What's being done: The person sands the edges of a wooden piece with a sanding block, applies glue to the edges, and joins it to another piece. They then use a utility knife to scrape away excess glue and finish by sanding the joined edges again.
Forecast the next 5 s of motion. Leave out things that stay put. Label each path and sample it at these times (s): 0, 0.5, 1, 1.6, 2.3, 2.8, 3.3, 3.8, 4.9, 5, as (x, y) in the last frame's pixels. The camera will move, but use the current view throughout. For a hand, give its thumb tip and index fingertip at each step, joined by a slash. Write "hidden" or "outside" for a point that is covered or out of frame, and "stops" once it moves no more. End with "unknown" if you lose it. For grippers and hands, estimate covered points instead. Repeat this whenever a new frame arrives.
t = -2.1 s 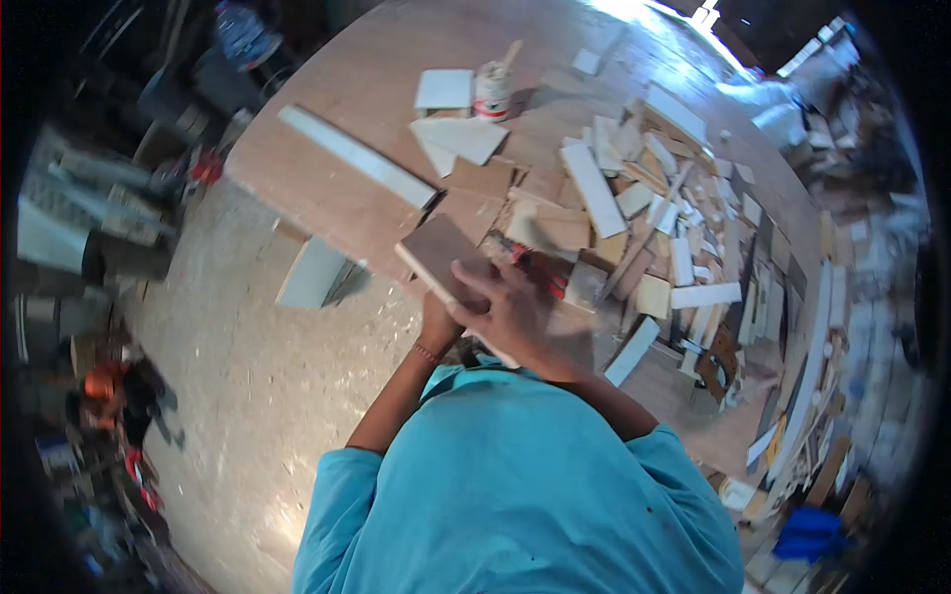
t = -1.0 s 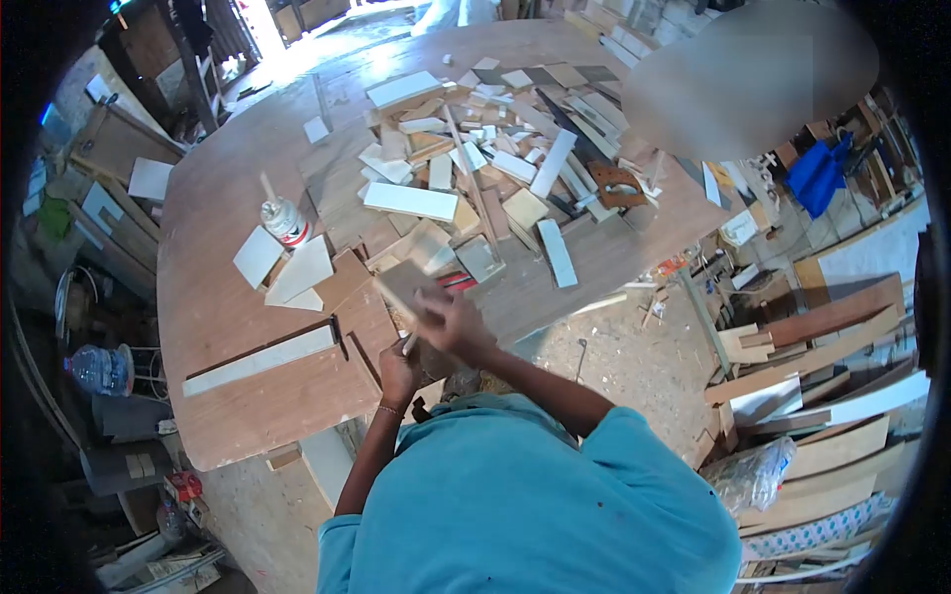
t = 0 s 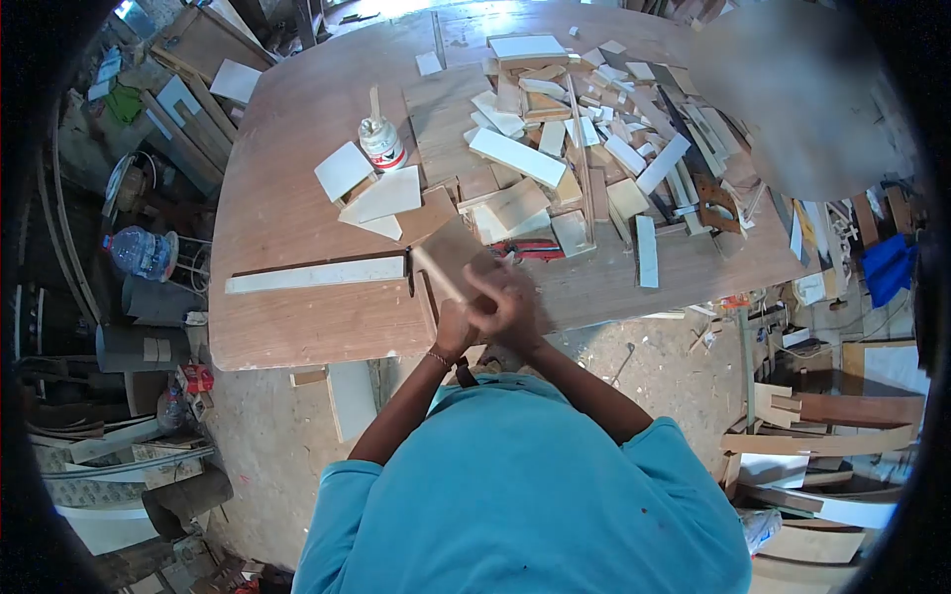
wooden sanding block: (470, 278) (507, 259) (517, 261) (518, 284) (512, 308) (519, 301) (543, 281) (522, 291) (521, 254) (516, 260)
square plywood panel with one white face: (482, 303) (480, 305) (488, 293) (492, 311) (491, 314) (491, 316) (507, 313) (499, 319) (501, 301) (502, 306)
left hand: (485, 308)/(490, 299) (484, 313)/(486, 300) (488, 309)/(487, 303) (491, 321)/(499, 298) (499, 337)/(500, 314) (504, 339)/(509, 317) (501, 333)/(504, 311) (499, 335)/(503, 315) (491, 329)/(497, 306) (493, 327)/(497, 304)
right hand: (473, 302)/(477, 266) (496, 277)/(505, 246) (498, 275)/(515, 244) (510, 301)/(518, 267) (510, 325)/(516, 289) (516, 315)/(524, 283) (526, 297)/(536, 267) (514, 307)/(521, 276) (506, 274)/(516, 246) (503, 281)/(512, 252)

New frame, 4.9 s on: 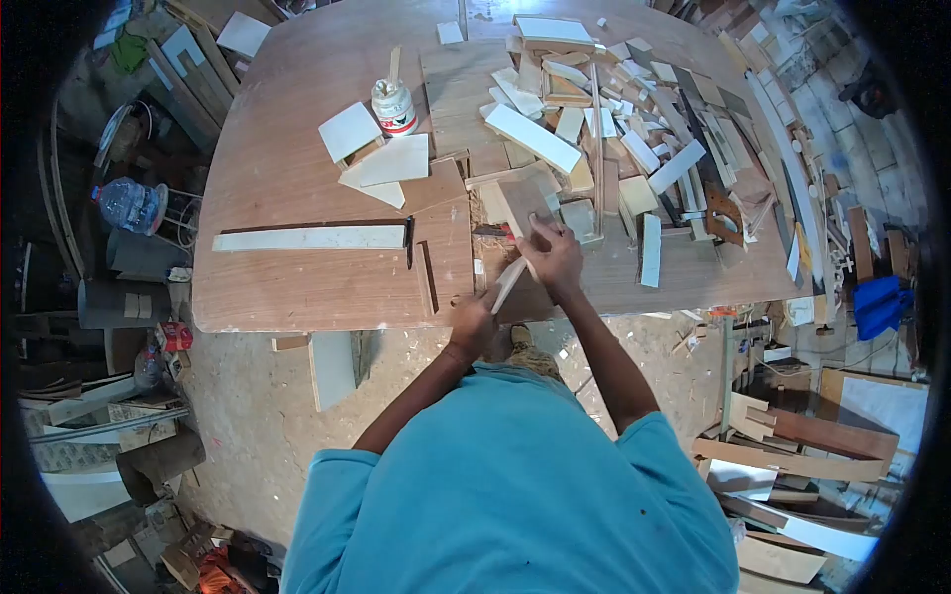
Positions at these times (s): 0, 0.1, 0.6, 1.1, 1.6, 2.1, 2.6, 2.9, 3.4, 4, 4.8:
wooden sanding block: (532, 238) (527, 243) (489, 258) (496, 234) (521, 227) (501, 228) (486, 240) (503, 234) (486, 244) (528, 229) (532, 245)
square plywood panel with one white face: (505, 284) (505, 288) (492, 286) (479, 284) (495, 261) (485, 267) (484, 267) (483, 268) (490, 268) (499, 268) (506, 281)
left hand: (492, 311)/(500, 288) (494, 309)/(501, 286) (494, 305)/(500, 289) (490, 294)/(489, 286) (492, 287)/(484, 280) (494, 277)/(487, 274) (511, 278)/(508, 261) (498, 282)/(492, 270) (501, 280)/(495, 275) (493, 296)/(492, 287) (490, 301)/(496, 279)
right hand: (515, 257)/(527, 229) (511, 263)/(524, 234) (494, 278)/(500, 245) (489, 261)/(498, 227) (509, 240)/(521, 213) (500, 255)/(511, 221) (496, 263)/(502, 228) (497, 256)/(507, 225) (486, 271)/(497, 237) (515, 238)/(528, 212) (521, 261)/(530, 232)

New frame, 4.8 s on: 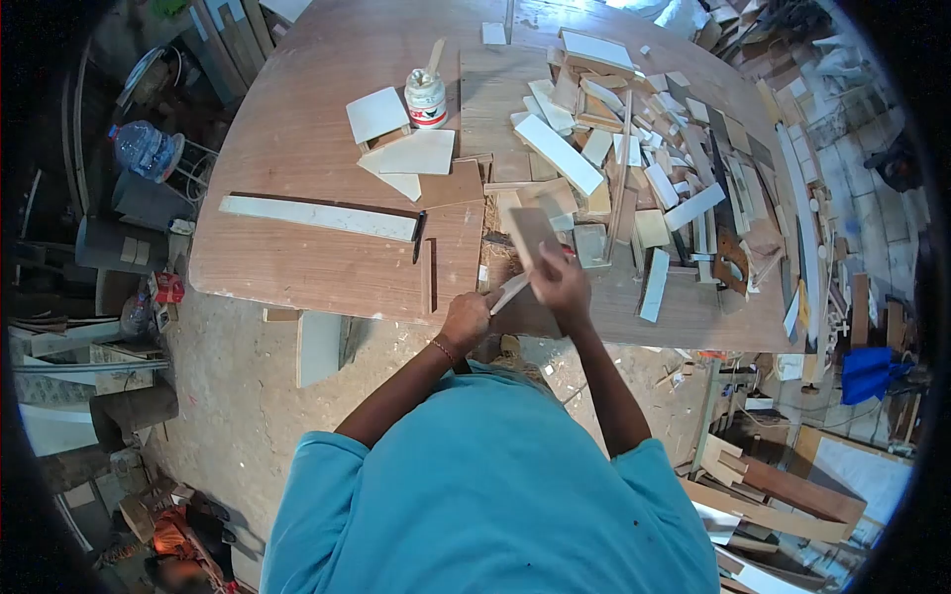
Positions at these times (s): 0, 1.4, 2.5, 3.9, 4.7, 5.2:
wooden sanding block: (542, 263) (570, 254) (536, 282) (549, 241) stops
square plywood panel with one white face: (510, 293) (537, 282) hidden (509, 272) (509, 266) (503, 275)
left hand: (490, 310)/(500, 289) (537, 295)/(533, 294) (513, 309)/(516, 301) (498, 296)/(498, 290) (502, 289)/(496, 283) (500, 295)/(497, 291)
right hand: (529, 276)/(542, 249) (546, 260)/(568, 239) (527, 277)/(545, 257) (522, 254)/(538, 231) (530, 251)/(545, 227) (524, 257)/(544, 230)

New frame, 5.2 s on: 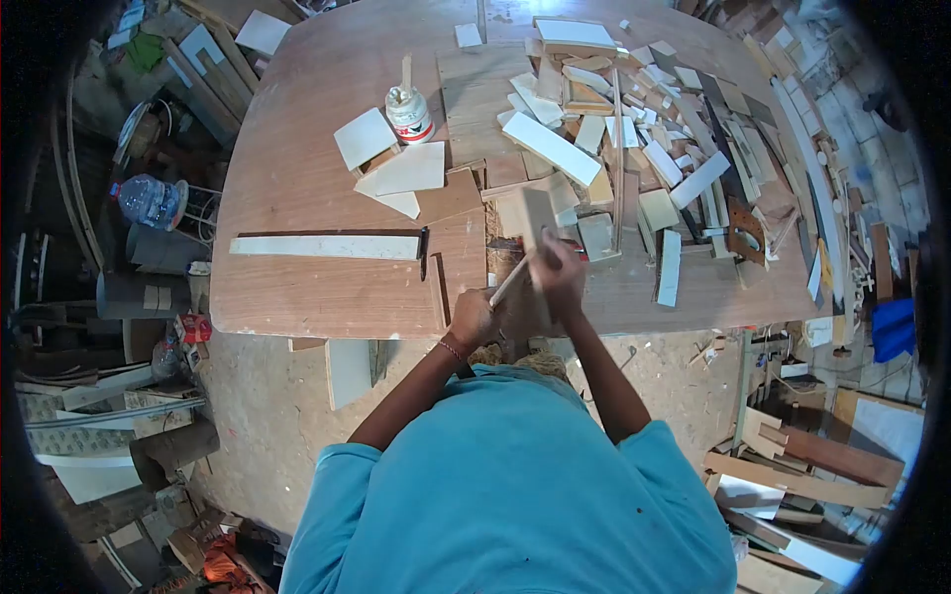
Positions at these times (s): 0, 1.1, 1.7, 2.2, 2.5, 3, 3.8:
wooden sanding block: (542, 252) (556, 274) (530, 285) (550, 258) (519, 258) (567, 307) (567, 307)
square plywood panel with one white face: (508, 282) (525, 298) (509, 299) (525, 290) (503, 293) (500, 269) (518, 294)
left hand: (507, 303)/(504, 299) (516, 318)/(519, 299) (529, 314)/(530, 300) (519, 309)/(519, 298) (505, 311)/(505, 304) (489, 293)/(490, 280) (473, 306)/(468, 288)
right hand: (526, 262)/(543, 232) (545, 281)/(557, 251) (530, 287)/(545, 256) (529, 265)/(549, 238) (514, 266)/(527, 235) (548, 266)/(552, 232) (530, 251)/(528, 254)

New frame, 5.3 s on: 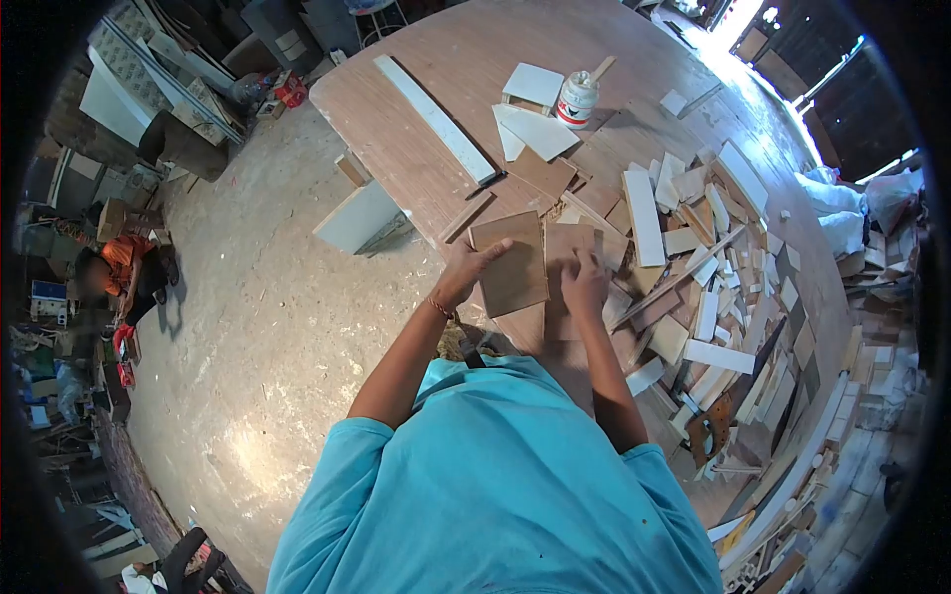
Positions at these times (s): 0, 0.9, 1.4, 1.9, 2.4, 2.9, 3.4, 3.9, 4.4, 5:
wooden sanding block: (571, 279) (535, 273) (539, 273) (606, 282) (624, 304) (616, 297) (655, 300) (630, 310) (630, 315) (656, 300)
square plywood panel with one white face: (510, 263) (496, 268) (499, 271) (556, 311) (563, 293) (574, 301) (585, 309) (601, 313) (620, 318) (589, 319)
left hand: (509, 241)/(508, 237) (503, 292)/(513, 275) (508, 300)/(524, 277) (537, 317)/(559, 300) (555, 313)/(577, 301) (553, 308)/(568, 295) (573, 316)/(585, 307) (569, 318)/(586, 308) (599, 325)/(624, 311) (600, 307)/(598, 287)
right hand: (553, 268)/(573, 252) (523, 276)/(542, 239) (526, 274)/(548, 235) (574, 274)/(596, 246) (592, 292)/(626, 262) (579, 292)/(612, 255) (602, 289)/(630, 261) (589, 301)/(623, 265) (633, 290)/(624, 272) (650, 277)/(645, 256)

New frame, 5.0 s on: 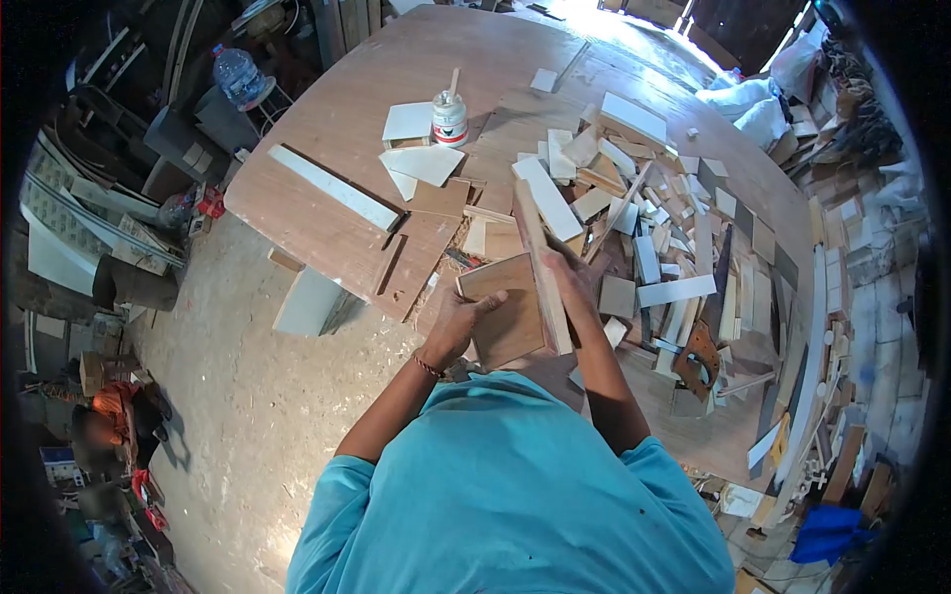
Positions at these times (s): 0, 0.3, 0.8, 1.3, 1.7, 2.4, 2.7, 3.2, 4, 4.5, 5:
wooden sanding block: (542, 267) (480, 276) (519, 267) (512, 274) (495, 283) (494, 297) (492, 295) (508, 283) (523, 270) (523, 279) (479, 285)
square plywood panel with one white face: (504, 310) (481, 338) (490, 296) (443, 300) (432, 312) (425, 316) hidden hidden (492, 302) (490, 305) hidden
left hand: (507, 296)/(503, 279) (494, 288)/(494, 271) (484, 306)/(491, 292) (481, 305)/(494, 291) (482, 304)/(492, 292) (494, 295)/(491, 291) (491, 297)/(486, 297) (492, 308)/(504, 297) (492, 309)/(495, 297) (490, 312)/(492, 299) (482, 302)/(487, 294)
right hand: (541, 249)/(536, 233) (483, 284)/(496, 239) (501, 269)/(514, 240) (494, 272)/(511, 240) (491, 276)/(507, 245) (485, 290)/(500, 258) (480, 297)/(498, 261) (503, 274)/(516, 250) (509, 271)/(527, 239) (502, 280)/(520, 247) (476, 302)/(492, 257)

